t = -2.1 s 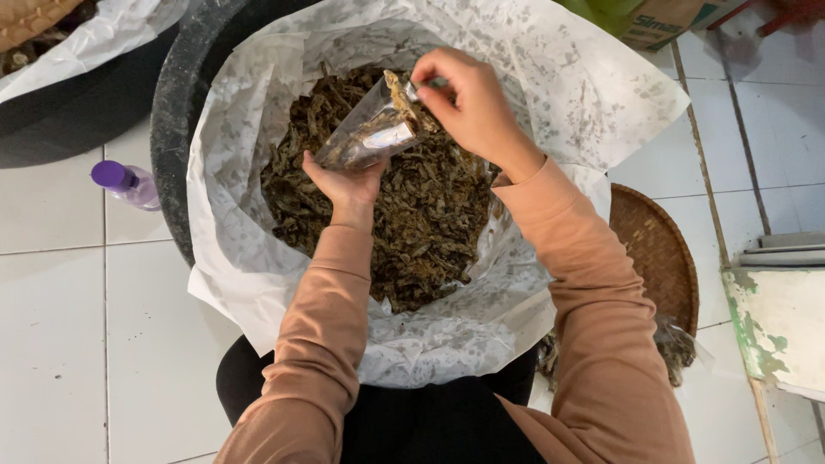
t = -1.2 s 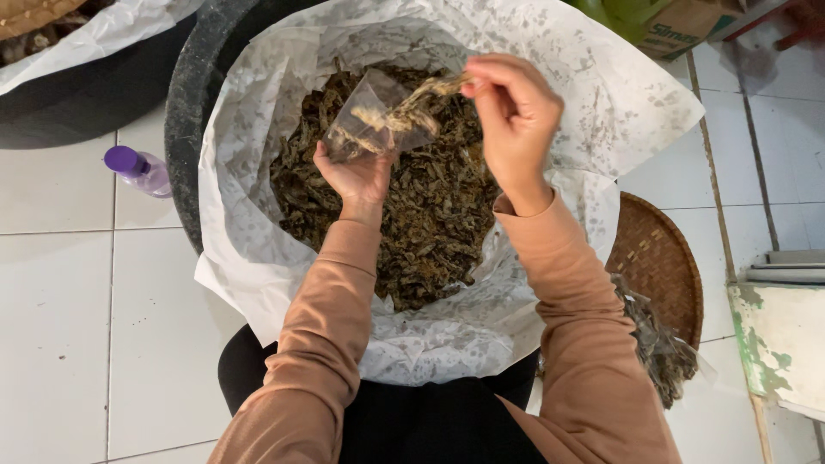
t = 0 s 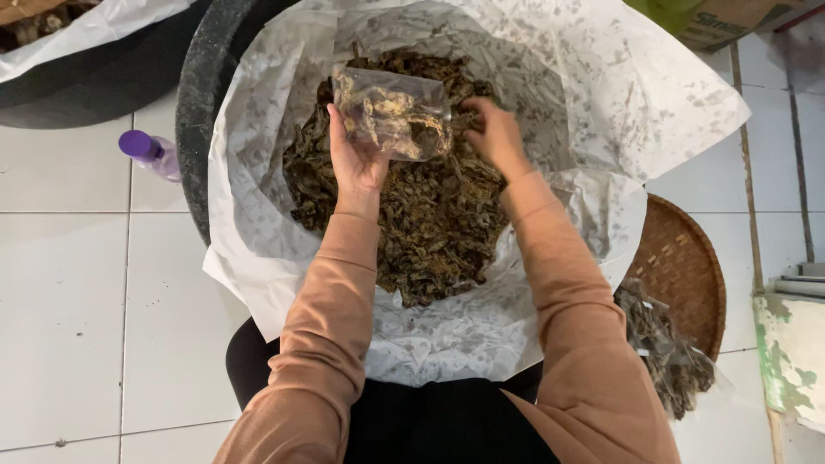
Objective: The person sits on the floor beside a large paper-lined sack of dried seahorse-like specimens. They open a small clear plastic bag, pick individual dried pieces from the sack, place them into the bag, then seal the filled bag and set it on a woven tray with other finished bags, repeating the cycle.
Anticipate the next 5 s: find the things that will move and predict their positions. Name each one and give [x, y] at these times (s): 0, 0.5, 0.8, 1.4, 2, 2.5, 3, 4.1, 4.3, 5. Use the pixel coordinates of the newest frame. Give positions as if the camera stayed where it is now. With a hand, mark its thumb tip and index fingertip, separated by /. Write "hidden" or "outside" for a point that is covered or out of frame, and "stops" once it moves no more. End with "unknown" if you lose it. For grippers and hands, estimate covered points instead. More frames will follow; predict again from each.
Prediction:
small clear plastic bag: [391, 113] [404, 125] [428, 139] [489, 165] [705, 264] [560, 319] hidden hidden hidden hidden
small clear plastic bag: hidden hidden hidden hidden hidden hidden hidden [236, 166] [389, 119] [420, 194]
dried brown piece: [467, 120] [480, 117] [460, 114] [545, 184] hidden hidden hidden hidden hidden hidden
left hand: [330, 108]/[357, 93] [363, 119]/[383, 104] [393, 128]/[415, 113] [450, 132]/[482, 126] [682, 242]/[700, 253] [571, 315]/[569, 319] [208, 349]/[169, 329] [70, 204]/[113, 216] [330, 146]/[328, 142] [483, 249]/[498, 210]
right hand: [464, 132]/[465, 109] [495, 115]/[505, 113] [469, 121]/[480, 127] [547, 206]/[550, 198] [721, 310]/[732, 286] [571, 311]/[589, 298] [647, 300]/[657, 292] [514, 273]/[516, 270] [432, 297]/[423, 288] [501, 247]/[483, 220]

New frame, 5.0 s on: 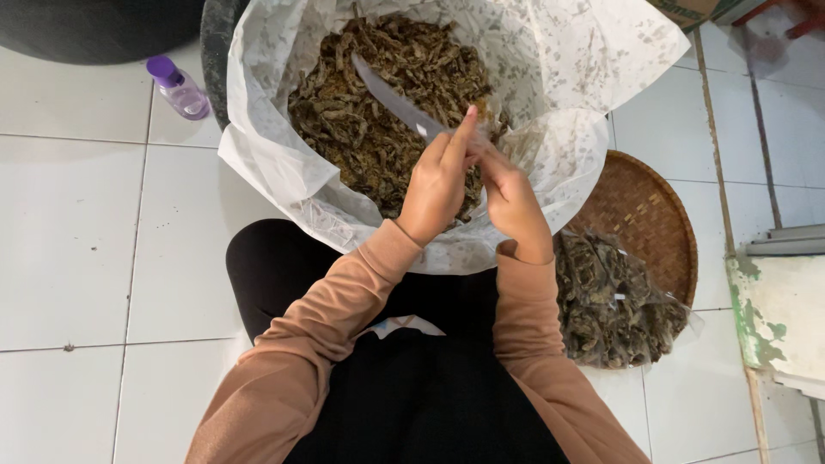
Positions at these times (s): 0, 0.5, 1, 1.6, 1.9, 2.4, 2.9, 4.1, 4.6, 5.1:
small clear plastic bag: [410, 111] [490, 113] [324, 31] [395, 65] [398, 68] [378, 60] [386, 70] [354, 64] [379, 66] [386, 69]
dried brown piece: hidden hidden hidden hidden hidden [397, 157] [439, 26] [356, 68] [381, 74] hidden
bunch of dried brown pieces: hidden hidden hidden hidden hidden hidden hidden hidden [484, 13] [422, 36]
left hand: [465, 159]/[474, 107] [504, 187]/[453, 91] outside [331, 46]/[350, 58] [339, 56]/[363, 65] [317, 65]/[343, 64] [332, 68]/[346, 73] [291, 63]/[323, 41] [311, 70]/[340, 62] [327, 70]/[359, 57]
right hand: [482, 170]/[466, 142] [477, 135]/[502, 83] [390, 108]/[372, 77] [331, 168]/[314, 142] [346, 210]/[328, 188] [404, 170]/[393, 147] [469, 23]/outside [381, 183]/[367, 155] [466, 29]/[484, 4] [435, 42]/[428, 7]

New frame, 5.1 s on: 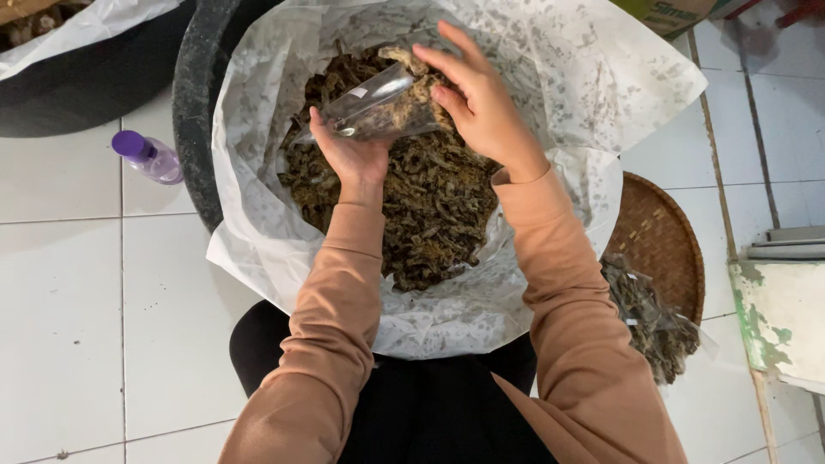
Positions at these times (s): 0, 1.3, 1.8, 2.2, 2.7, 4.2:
small clear plastic bag: [376, 107] [333, 88] [365, 99] [314, 99] [319, 101] [562, 161]
bunch of dried brown pieces: [419, 88] [329, 86] [357, 99] [293, 86] [296, 95] hidden
left hand: [312, 116]/[345, 94] [291, 94]/[310, 77] [327, 96]/[343, 87] [281, 102]/[296, 89] [276, 109]/[291, 95] [566, 143]/[583, 149]
right hand: [433, 92]/[424, 58] [404, 130]/[398, 125] [460, 133]/[454, 122] [388, 89]/[376, 90] [361, 156]/[359, 133] [608, 198]/[629, 171]

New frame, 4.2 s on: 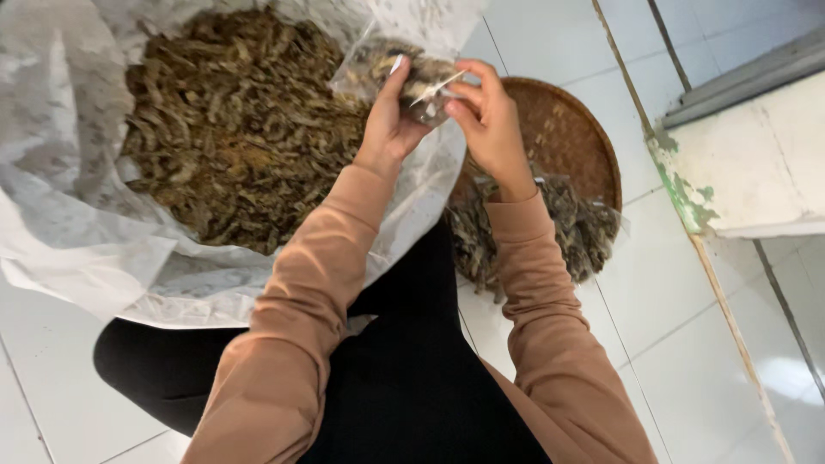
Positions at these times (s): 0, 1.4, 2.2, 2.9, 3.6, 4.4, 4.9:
small clear plastic bag: hidden hidden [75, 349] [204, 136] [193, 21] [172, 85] [163, 92]
left hand: [406, 61]/[430, 62] [195, 387]/[167, 372] [10, 377]/[22, 369] [251, 185]/[155, 159] [218, 57]/outside [113, 123]/[137, 90] [94, 136]/[123, 109]
right hand: [452, 105]/[459, 69] [466, 176]/[496, 161] [419, 132]/[437, 116] [239, 159]/[212, 138] [205, 63]/[147, 23] [188, 119]/[140, 88] [246, 114]/[225, 93]

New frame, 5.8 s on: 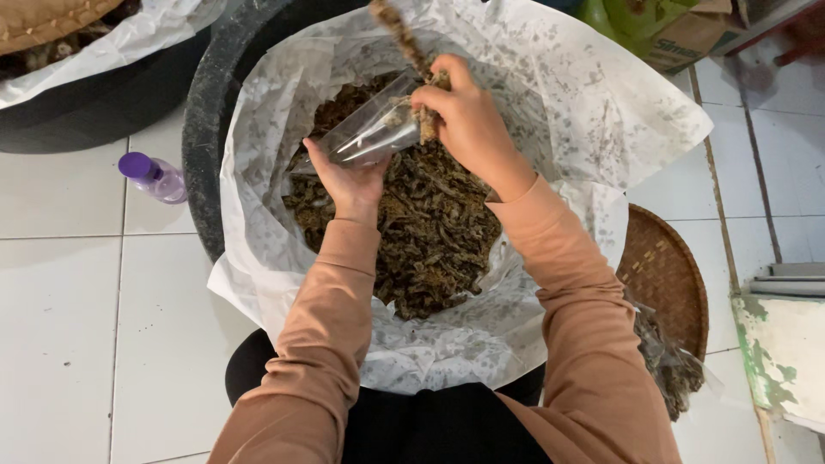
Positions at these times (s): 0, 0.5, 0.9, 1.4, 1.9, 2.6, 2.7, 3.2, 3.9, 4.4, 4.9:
small clear plastic bag: [374, 126] [366, 123] [361, 119] [355, 121] [324, 123] [341, 127] [344, 128] [351, 122] [349, 105] [338, 110] [342, 114]
bunch of dried brown pieces: [420, 71] [466, 67] [438, 82] [411, 129] [312, 122] [318, 139] [322, 144] [328, 131] hidden hidden hidden
bunch of dried brown pieces: hidden hidden hidden hidden hidden [414, 130] [435, 103] [407, 112] [393, 98] [406, 115] [362, 102]
left hand: [307, 142]/[338, 123] [304, 140]/[338, 114] [283, 148]/[320, 113] [291, 125]/[308, 99] [274, 121]/[290, 99] [290, 133]/[304, 118] [293, 136]/[307, 121] [309, 131]/[324, 116] [296, 134]/[317, 108] [289, 130]/[308, 104] [305, 122]/[328, 98]
right hand: [435, 114]/[417, 102] [428, 73]/[440, 50] [417, 104]/[417, 82] [425, 158]/[426, 152] [383, 137]/[369, 129] [404, 145]/[412, 122] [437, 125]/[448, 100] [400, 131]/[404, 94] [417, 110]/[419, 98] [434, 134]/[432, 121] [383, 116]/[371, 93]

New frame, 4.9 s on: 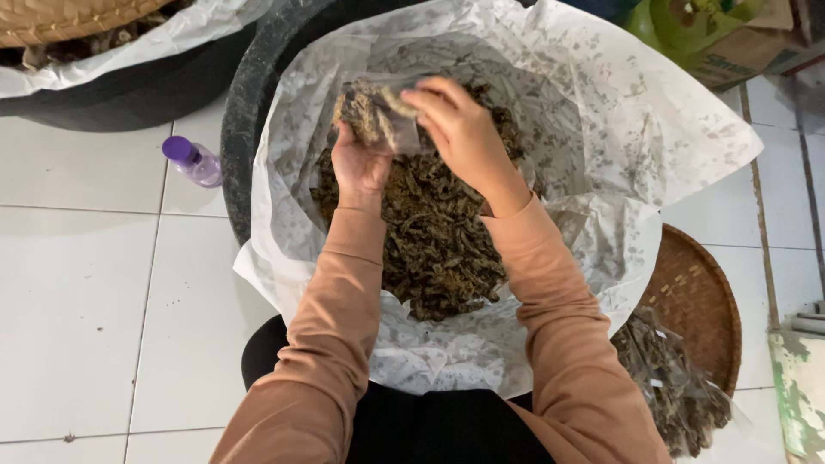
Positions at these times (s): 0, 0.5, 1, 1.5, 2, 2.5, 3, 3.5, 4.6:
small clear plastic bag: [376, 113] [368, 107] [386, 127] [396, 126] [395, 120] [400, 122] [410, 114] [418, 112] [731, 310]
bunch of dried brown pieces: [397, 102] [364, 107] [380, 127] hidden hidden hidden hidden hidden hidden
bunch of dried brown pieces: hidden hidden [483, 132] [458, 126] [450, 126] [434, 119] [452, 117] [432, 107] hidden
left hand: [340, 119]/[364, 97] [319, 127]/[340, 103] [341, 135]/[361, 117] [354, 139]/[379, 121] [356, 136]/[378, 118] [360, 136]/[384, 118] [370, 122]/[395, 110] [398, 115]/[425, 103] [714, 292]/[723, 297]
right hand: [417, 117]/[406, 93] [420, 139]/[449, 107] [470, 145]/[477, 122] [471, 150]/[466, 129] [454, 143]/[457, 107] [447, 148]/[455, 129] [470, 153]/[466, 143] [462, 127]/[460, 110] [787, 380]/[798, 359]

